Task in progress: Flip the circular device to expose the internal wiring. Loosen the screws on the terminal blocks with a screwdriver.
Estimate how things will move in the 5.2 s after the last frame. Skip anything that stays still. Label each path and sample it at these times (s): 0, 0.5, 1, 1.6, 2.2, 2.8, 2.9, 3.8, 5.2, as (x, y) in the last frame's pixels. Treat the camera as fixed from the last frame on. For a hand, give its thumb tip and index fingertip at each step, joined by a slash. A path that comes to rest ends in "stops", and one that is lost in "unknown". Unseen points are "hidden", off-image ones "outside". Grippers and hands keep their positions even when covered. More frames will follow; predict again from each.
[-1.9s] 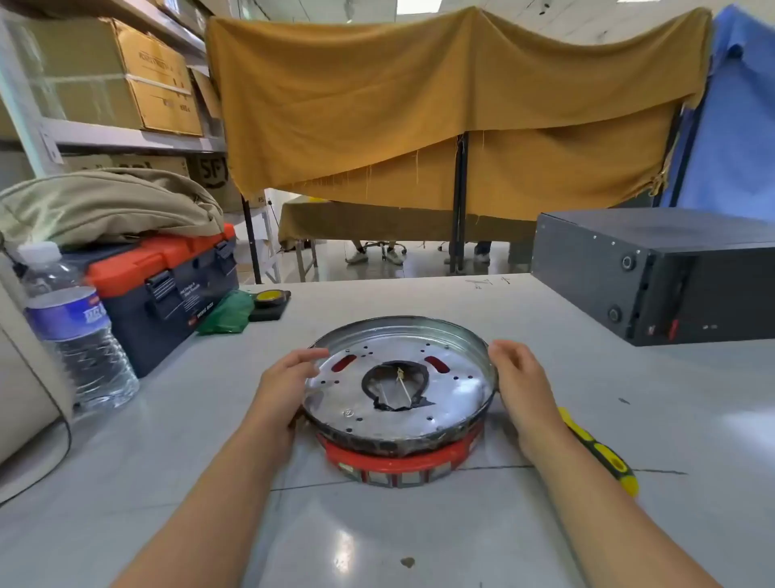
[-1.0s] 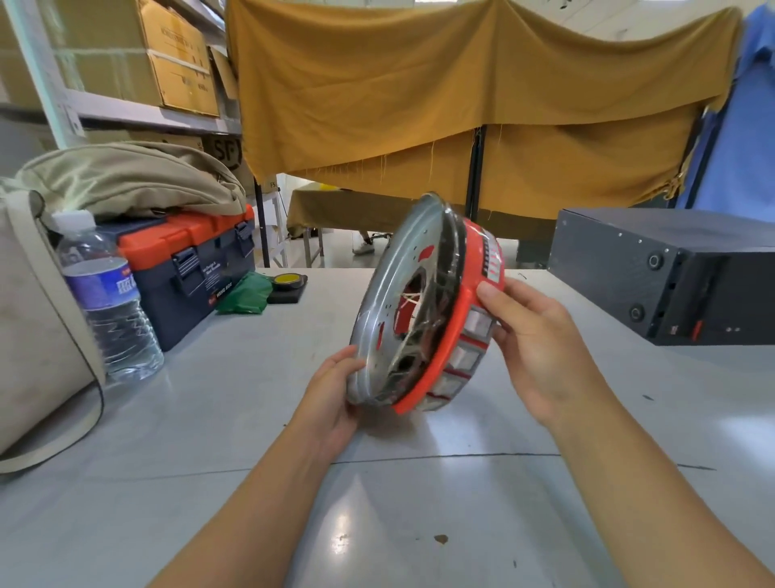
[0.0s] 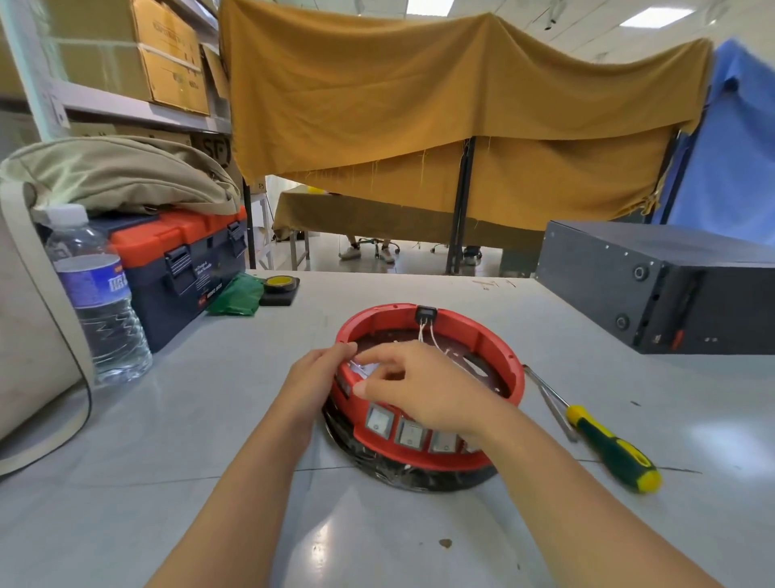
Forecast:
round red and black device: (424, 398) (429, 416) (442, 434) (444, 415) (428, 413) (447, 408) (449, 409) (443, 423) (457, 440)
green and yellow screwdriver: (596, 434) (596, 434) (596, 434) (596, 434) (596, 434) (592, 391) (586, 377) (575, 310) (539, 263)
left hand: (356, 344)/(360, 355) (356, 357)/(364, 376) (359, 347)/(374, 364) (361, 373)/(365, 353) (353, 366)/(356, 352) (368, 367)/(365, 360) (370, 371)/(368, 360) (365, 356)/(377, 338) (428, 335)/(453, 331)
right hand: (353, 380)/(347, 354) (485, 353)/(491, 325) (494, 366)/(477, 349) (513, 355)/(512, 356) (567, 363)/(559, 361) (571, 359)/(579, 357) (566, 354)/(572, 348) (540, 297)/(520, 296) (493, 272)/(506, 282)

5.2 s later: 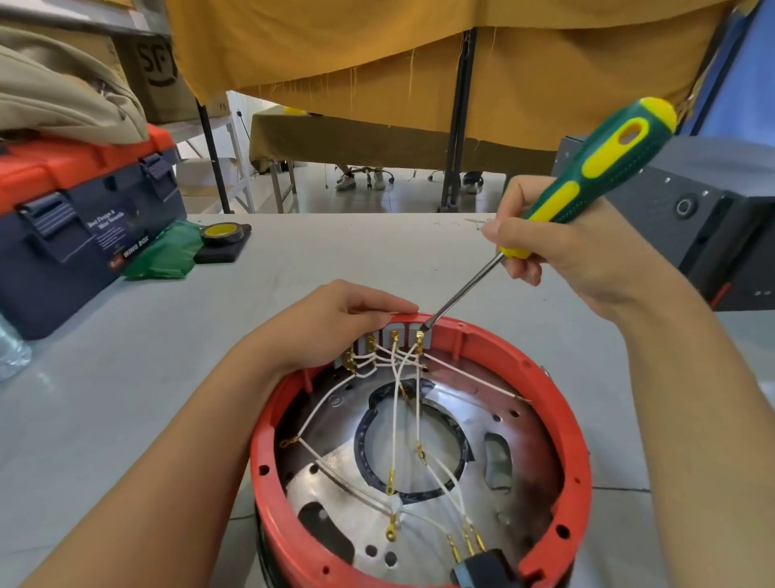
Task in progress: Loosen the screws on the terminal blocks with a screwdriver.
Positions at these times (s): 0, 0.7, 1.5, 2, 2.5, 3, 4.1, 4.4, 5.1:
green and yellow screwdriver: (551, 209) (547, 219) (545, 224) (543, 222) (542, 226) (551, 226) (553, 220) (551, 233) (554, 236)
right hand: (477, 223)/(497, 238) (476, 243)/(495, 249) (468, 250)/(493, 255) (483, 230)/(521, 238) (491, 223)/(526, 239) (485, 241)/(509, 250) (484, 233)/(513, 245) (501, 230)/(527, 241) (508, 228)/(538, 247)

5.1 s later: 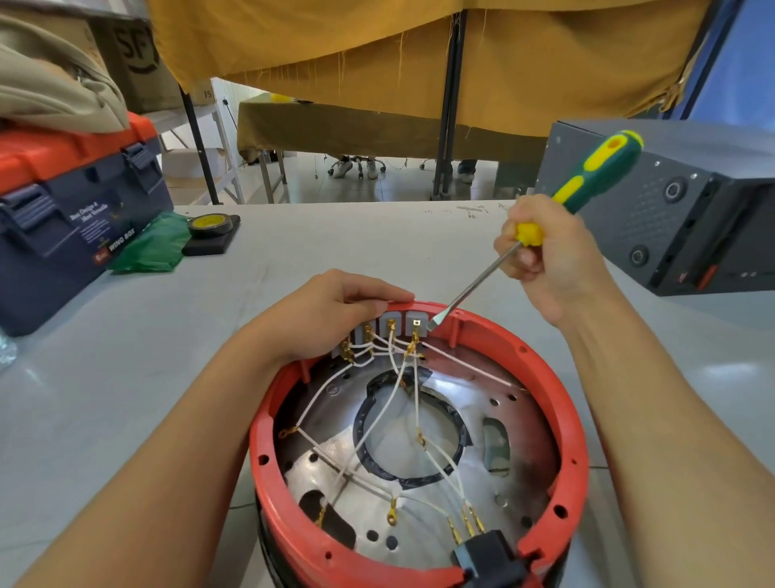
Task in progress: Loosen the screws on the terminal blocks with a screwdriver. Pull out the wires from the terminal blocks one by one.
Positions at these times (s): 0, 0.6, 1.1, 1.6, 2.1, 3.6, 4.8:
round red and black device: (418, 449) (418, 449) (418, 449) (418, 449) (418, 449) (390, 480) (380, 489)
green and yellow screwdriver: (545, 221) (578, 253) (568, 304) (573, 303) (572, 302) (624, 279) (594, 228)
white wire with brass terminals: (368, 432) (368, 432) (370, 444) (228, 410) (188, 456) hidden hidden
left hand: (383, 300)/(417, 297) (386, 291)/(383, 293) (399, 390)/(404, 381) (250, 356)/(249, 350) (251, 341)/(244, 349) (438, 393)/(413, 296) (429, 367)/(430, 304)
right hand: (499, 213)/(529, 231) (540, 208)/(529, 244) (509, 274)/(492, 290) (524, 263)/(501, 291) (529, 264)/(499, 291) (558, 257)/(573, 294) (525, 224)/(554, 254)

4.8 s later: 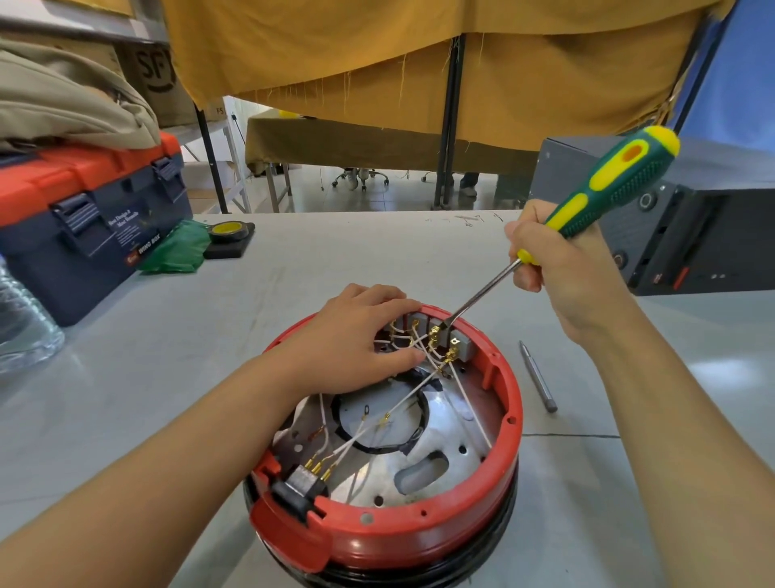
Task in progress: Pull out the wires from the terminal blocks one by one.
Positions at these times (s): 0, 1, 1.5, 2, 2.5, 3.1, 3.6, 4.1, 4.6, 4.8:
green and yellow screwdriver: (557, 228) (571, 255) (577, 259) (576, 261) (585, 256) (583, 258) (582, 268) (581, 267) (585, 262) (583, 270)
left hand: (426, 346)/(427, 296) (425, 348)/(426, 298) (425, 347)/(426, 297) (420, 341)/(409, 327) (417, 345)/(402, 352) (416, 345)/(396, 357) stops
right hand: (504, 225)/(527, 249) (505, 253)/(526, 273) (532, 255)/(557, 273) (535, 257)/(558, 275) (530, 249)/(554, 275) (531, 250)/(549, 276) (540, 261)/(559, 281) (537, 256)/(554, 279) (539, 253)/(554, 275) (542, 259)/(563, 278)

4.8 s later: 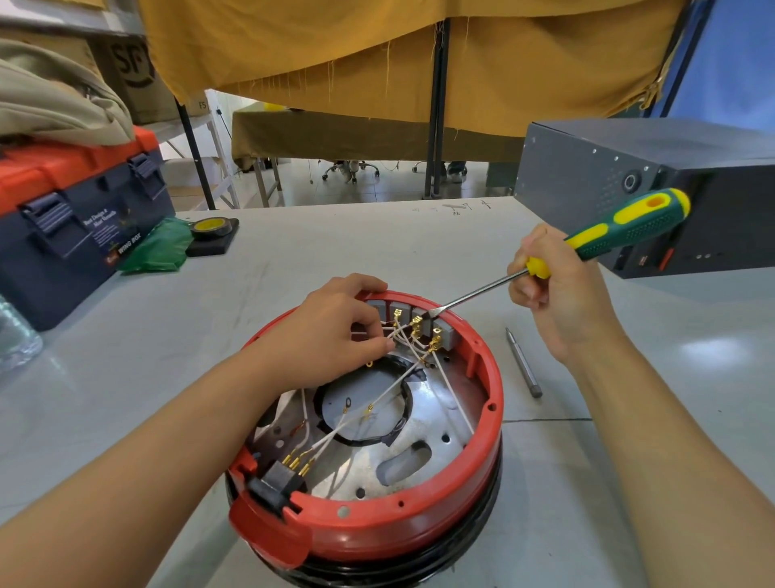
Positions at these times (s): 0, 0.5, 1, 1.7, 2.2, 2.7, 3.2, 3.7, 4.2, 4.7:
green and yellow screwdriver: (563, 253) (565, 252) (564, 242) (551, 242) (562, 246) (527, 269) (552, 257) (484, 281) stops
short white wire with brass terminals: (400, 332) (400, 332) (400, 332) (400, 332) (400, 332) (400, 337) (396, 331) (365, 290) (216, 368) (220, 375)
left hand: (396, 341)/(379, 353) (395, 341)/(380, 353) (394, 340)/(377, 355) (395, 341)/(380, 353) (393, 341)/(376, 351) (393, 342)/(375, 354) (392, 336)/(376, 350) (366, 285)/(363, 300) (222, 356)/(215, 354) (234, 325)/(228, 338)
right hand: (522, 244)/(543, 262) (524, 243)/(539, 263) (515, 233)/(529, 259) (486, 238)/(508, 269) (514, 242)/(533, 262) (483, 261)/(502, 283) (515, 229)/(521, 257) (438, 260)/(437, 272) stops

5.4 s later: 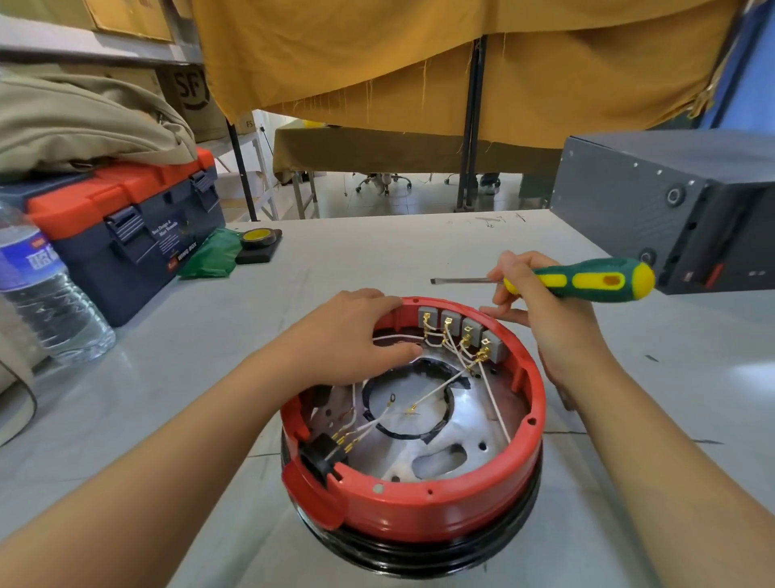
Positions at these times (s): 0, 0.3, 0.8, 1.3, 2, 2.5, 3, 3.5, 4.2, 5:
green and yellow screwdriver: (542, 281) (593, 259) (627, 245) (623, 239) (615, 255) (625, 245) (630, 241) (627, 233) (583, 261) (621, 253)
left hand: (427, 343)/(413, 300) (449, 347)/(432, 298) (464, 352)/(448, 303) (459, 349)/(451, 299) (458, 346)/(452, 297) stops
right hand: (504, 254)/(491, 278) (549, 242)/(554, 264) (566, 240)/(590, 265) (564, 240)/(596, 260) (574, 253)/(594, 269) (576, 243)/(599, 261) (569, 242)/(602, 262) (562, 243)/(601, 262) (539, 262)/(565, 280) (571, 246)/(587, 269)

